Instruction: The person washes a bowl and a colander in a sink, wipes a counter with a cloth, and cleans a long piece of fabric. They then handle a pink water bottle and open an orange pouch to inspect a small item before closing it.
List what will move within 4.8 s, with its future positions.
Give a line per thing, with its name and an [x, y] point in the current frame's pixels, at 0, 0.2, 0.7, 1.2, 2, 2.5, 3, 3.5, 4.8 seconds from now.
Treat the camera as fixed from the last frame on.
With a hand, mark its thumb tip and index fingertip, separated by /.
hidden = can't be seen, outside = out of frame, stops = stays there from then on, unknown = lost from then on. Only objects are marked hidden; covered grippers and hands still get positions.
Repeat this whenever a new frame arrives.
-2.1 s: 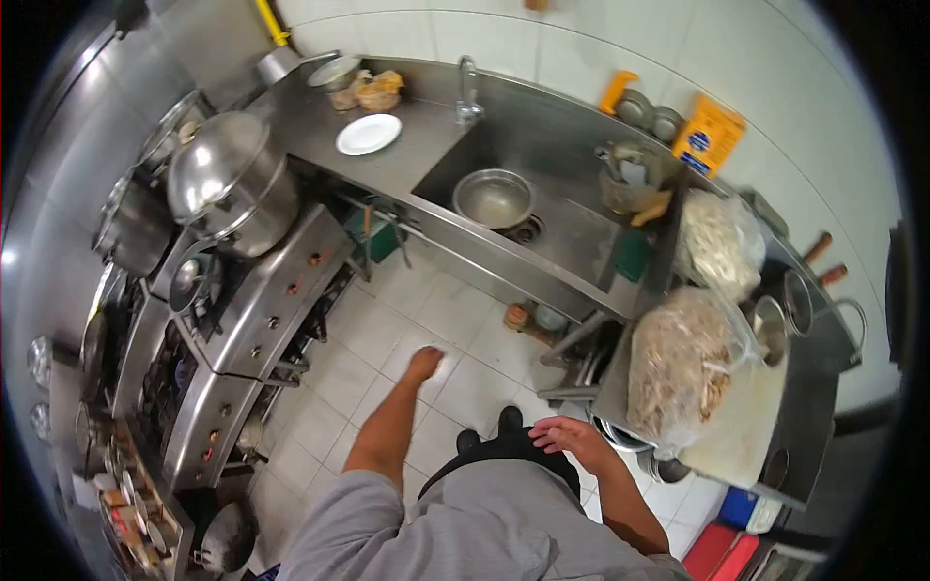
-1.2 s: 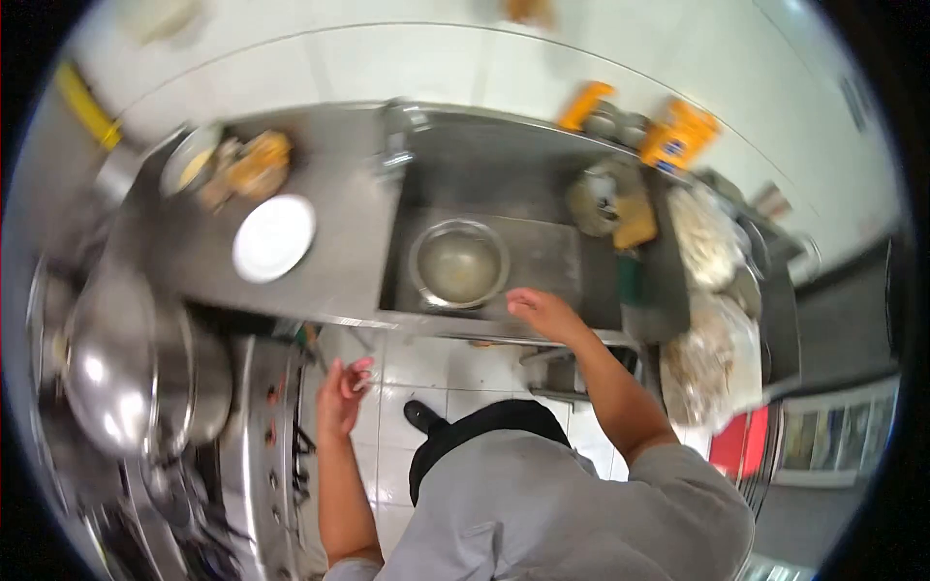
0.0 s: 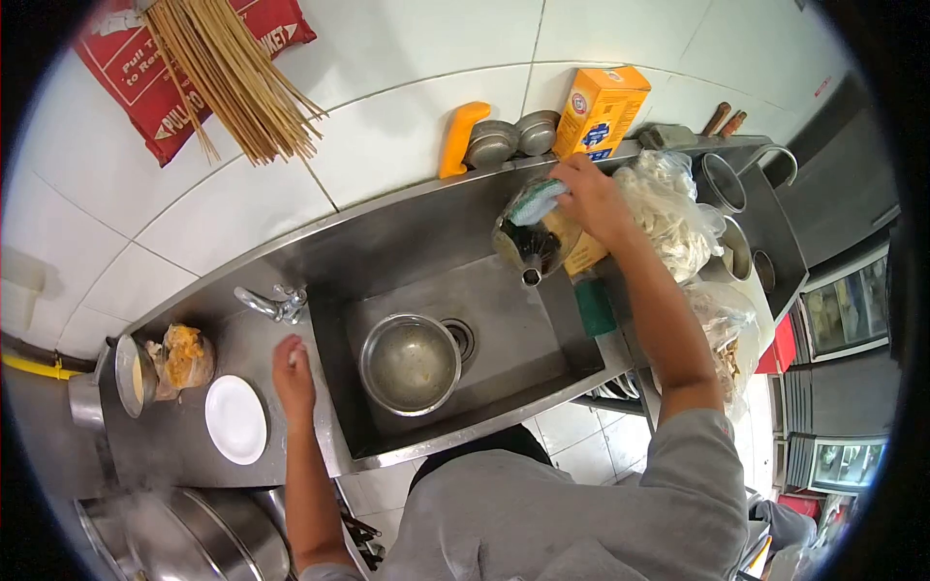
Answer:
steel colander: [410, 363] [410, 363] [410, 363] [410, 363] [419, 345] [409, 370] [396, 342] [380, 349] [344, 321]
steel bowl: hidden hidden hidden hidden hidden hidden [400, 411] [416, 396] [434, 312]
blue-green sponge: [535, 202] [563, 182] [425, 351] [541, 214] stops
left hand: [304, 349]/[297, 336] [289, 323]/[276, 303] [291, 309]/[271, 287] [357, 359]/[357, 355] [302, 306]/[296, 290] [352, 345]/[345, 338] [359, 363]/[364, 364] [348, 348]/[346, 337] [329, 350]/[345, 314]
right hand: [562, 197]/[555, 175] [589, 193]/[590, 169] [429, 350]/[433, 332] [572, 213]/[588, 186] [455, 320]/[463, 314] [444, 329]/[454, 328] [458, 340]/[462, 333] [370, 386]/[371, 381] [454, 316]/[458, 309]

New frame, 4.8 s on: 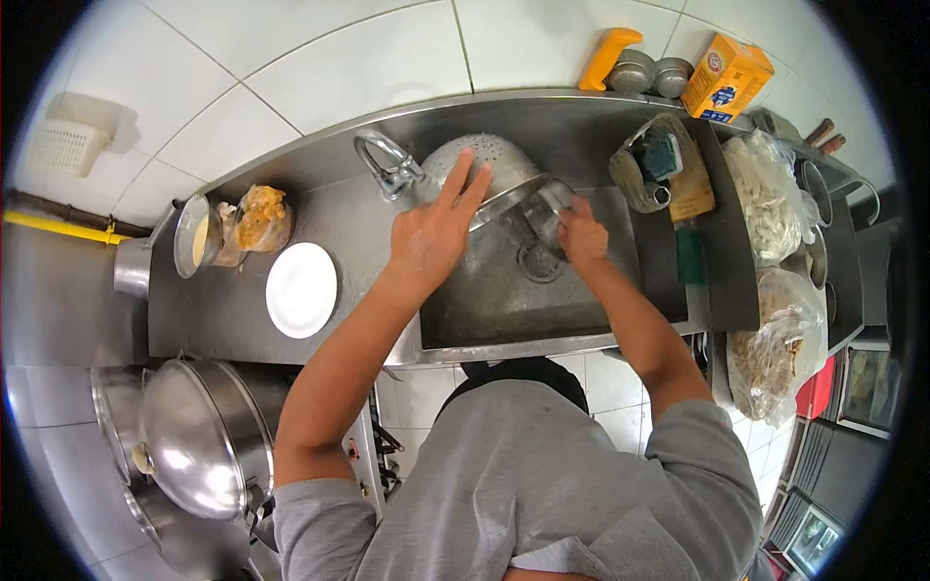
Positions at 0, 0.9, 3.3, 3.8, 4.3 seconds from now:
steel colander: [481, 177] [499, 167] outside hidden hidden
steel bowl: [545, 215] [561, 245] outside hidden hidden
left hand: [452, 208]/[484, 170] [462, 194]/[502, 162] unknown
right hand: [561, 226]/[566, 220] [585, 257]/[586, 251] unknown

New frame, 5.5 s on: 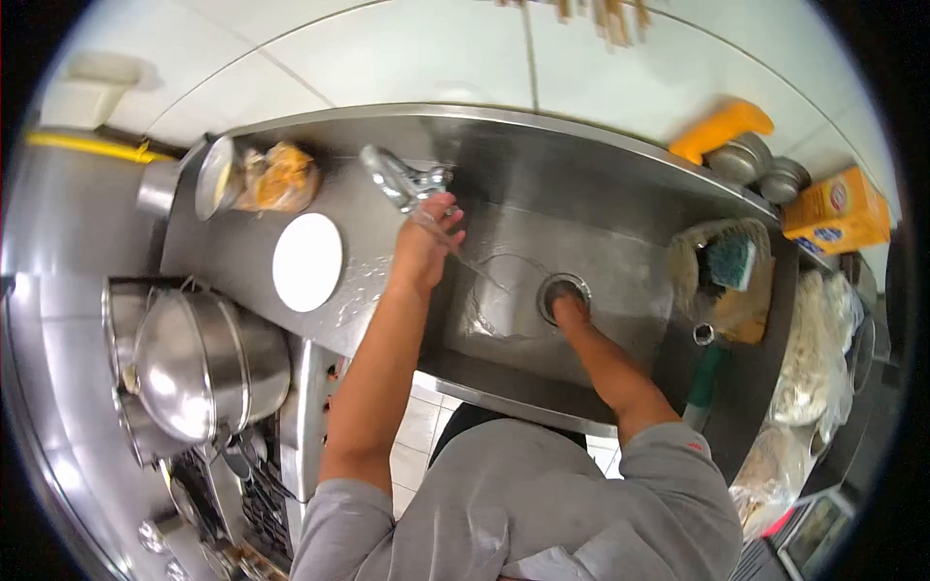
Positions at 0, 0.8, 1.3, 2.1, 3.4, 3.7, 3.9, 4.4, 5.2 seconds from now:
left hand: [435, 200]/[446, 194] [466, 229]/[469, 220] [476, 224]/[479, 211] [458, 266]/[476, 260] [401, 546]/[406, 542] [409, 535]/[413, 530] [416, 532]/[421, 528] [462, 562]/[466, 558] outside
right hand: [560, 307]/[559, 299] [510, 263]/[507, 255] [487, 236]/[461, 231] [482, 203]/[477, 217] [546, 371]/[526, 353] [576, 417]/[583, 404] [477, 476]/[483, 454] [412, 490]/[409, 479] [440, 576]/[435, 568]

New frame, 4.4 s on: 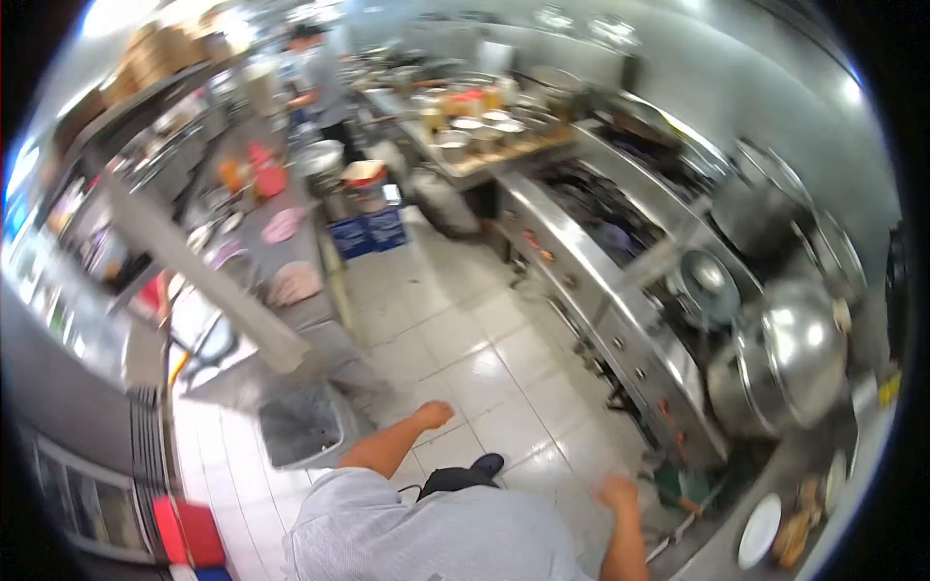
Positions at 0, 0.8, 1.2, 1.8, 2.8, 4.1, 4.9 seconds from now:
long white towel: [203, 273] [190, 252] [239, 247] [271, 216] [250, 234] [240, 248] [217, 245]
left hand: [450, 416]/[447, 416] [269, 298]/[257, 302] [356, 305]/[365, 312] [318, 268]/[309, 271] [364, 247]/[357, 261] [348, 273]/[351, 253] [349, 283]/[358, 282]
right hand: [590, 484]/[593, 478] [470, 412]/[476, 403] [397, 306]/[396, 273] [381, 260]/[336, 232] [343, 272]/[325, 251] [357, 270]/[342, 280] [419, 314]/[420, 320]

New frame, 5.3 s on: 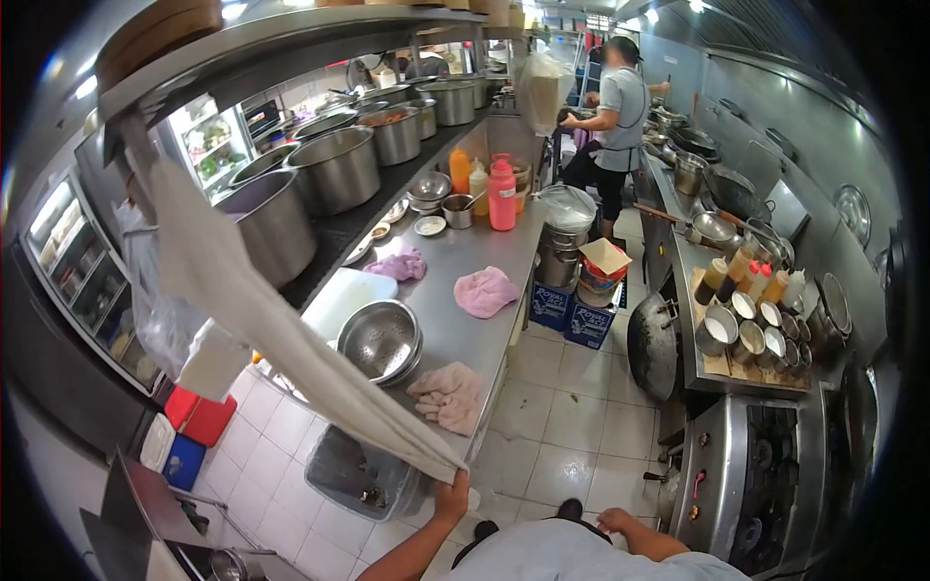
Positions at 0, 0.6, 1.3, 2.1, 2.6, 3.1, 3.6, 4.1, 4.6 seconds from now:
long white towel: [283, 341] [325, 384] [331, 421] stops
pink cloth: [485, 290] [485, 290] [485, 290] [491, 272] [508, 216] [512, 228] [525, 208] [506, 250] [489, 233]
left hand: [460, 471]/[466, 484] [521, 439]/[521, 435] [539, 375]/[534, 379] [503, 268]/[501, 256] [511, 216]/[502, 204] [518, 226]/[511, 220] [533, 209]/[525, 204] [507, 257]/[490, 250] [498, 234]/[490, 227]
right hand: [593, 525]/[595, 527] [620, 467]/[621, 466] [603, 397]/[604, 404] [585, 317]/[584, 322] [557, 237]/[555, 243] [570, 246]/[569, 252] [579, 262]/[577, 268] [580, 259]/[578, 265] [574, 266]/[572, 270]

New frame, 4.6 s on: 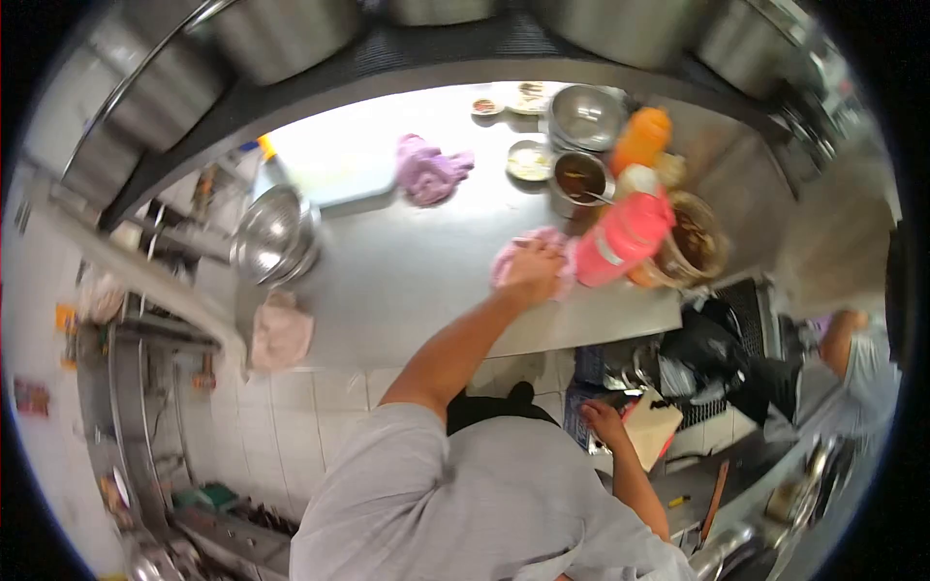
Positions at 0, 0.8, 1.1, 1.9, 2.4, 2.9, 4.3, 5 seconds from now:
long white towel: [145, 279] [145, 279] [145, 279] [145, 279] [145, 279] [145, 279] [96, 267] [114, 274]
pink cloth: [533, 263] [461, 320] [494, 215] [335, 419] [442, 266] [434, 269] stops
left hand: [556, 276]/[563, 256] [457, 323]/[454, 300] [516, 207]/[506, 203] [332, 407]/[325, 401] [444, 259]/[428, 237] [643, 256]/[610, 188] unknown
right hand: [583, 409]/[582, 405] [571, 427]/[572, 425] [595, 426]/[593, 423] [590, 422]/[587, 422] [586, 393]/[588, 378] [616, 321]/[656, 280] [72, 339]/[52, 308] [21, 312]/[30, 280]

